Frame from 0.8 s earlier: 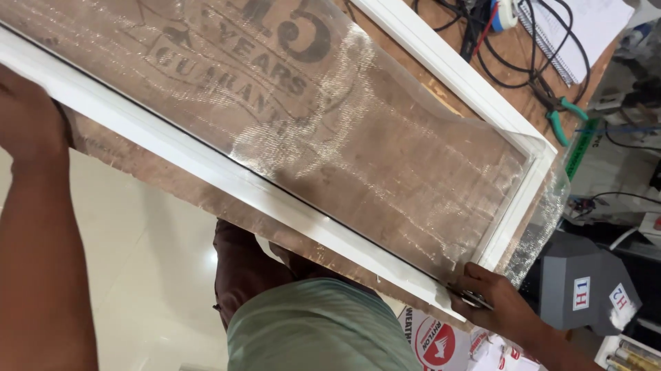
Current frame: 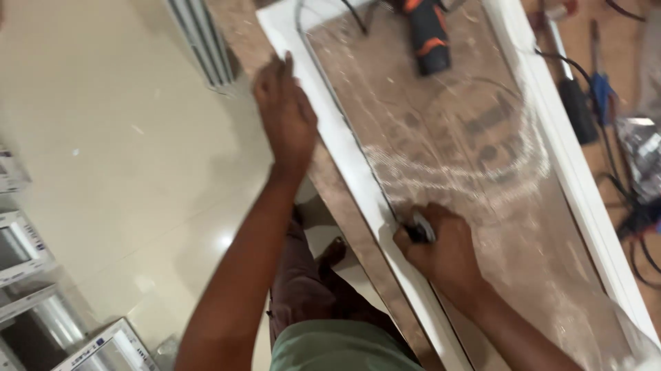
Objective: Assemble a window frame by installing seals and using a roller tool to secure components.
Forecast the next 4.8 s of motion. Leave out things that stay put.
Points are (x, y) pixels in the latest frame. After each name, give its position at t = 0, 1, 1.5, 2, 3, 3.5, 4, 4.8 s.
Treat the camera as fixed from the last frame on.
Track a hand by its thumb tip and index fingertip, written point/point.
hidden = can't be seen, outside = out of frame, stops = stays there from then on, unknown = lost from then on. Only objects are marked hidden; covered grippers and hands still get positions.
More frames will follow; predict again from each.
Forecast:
black spline roller tool: (418, 229) outside (622, 199) outside outside stops
orange and black cordless drill: (426, 21) (426, 21) (426, 21) (426, 21) (426, 21) (432, 44) (419, 55) (428, 34)
black rubber seal cord: (542, 54) (542, 54) (542, 54) (542, 54) outside outside outside outside
left hand: (297, 82)/(289, 55) (314, 95)/(296, 62) (287, 84)/(263, 56) (297, 74)/(278, 33) outside outside outside outside
right hand: (400, 233)/(404, 215) (310, 75)/(323, 60) (550, 204)/(577, 182) (620, 130)/(647, 84) (532, 43)/(567, 18) (488, 24)/outside (464, 44)/(499, 2) (467, 34)/outside

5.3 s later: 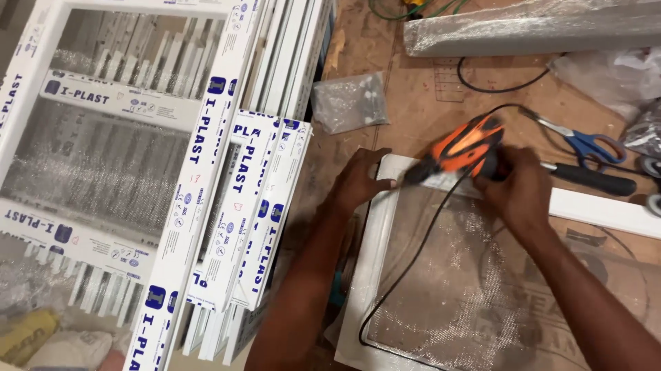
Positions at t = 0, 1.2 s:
orange and black cordless drill: (470, 150) (508, 131)
left hand: (393, 185)/(387, 150) (395, 195)/(380, 187)
right hand: (470, 184)/(492, 157) (470, 345)/(467, 325)

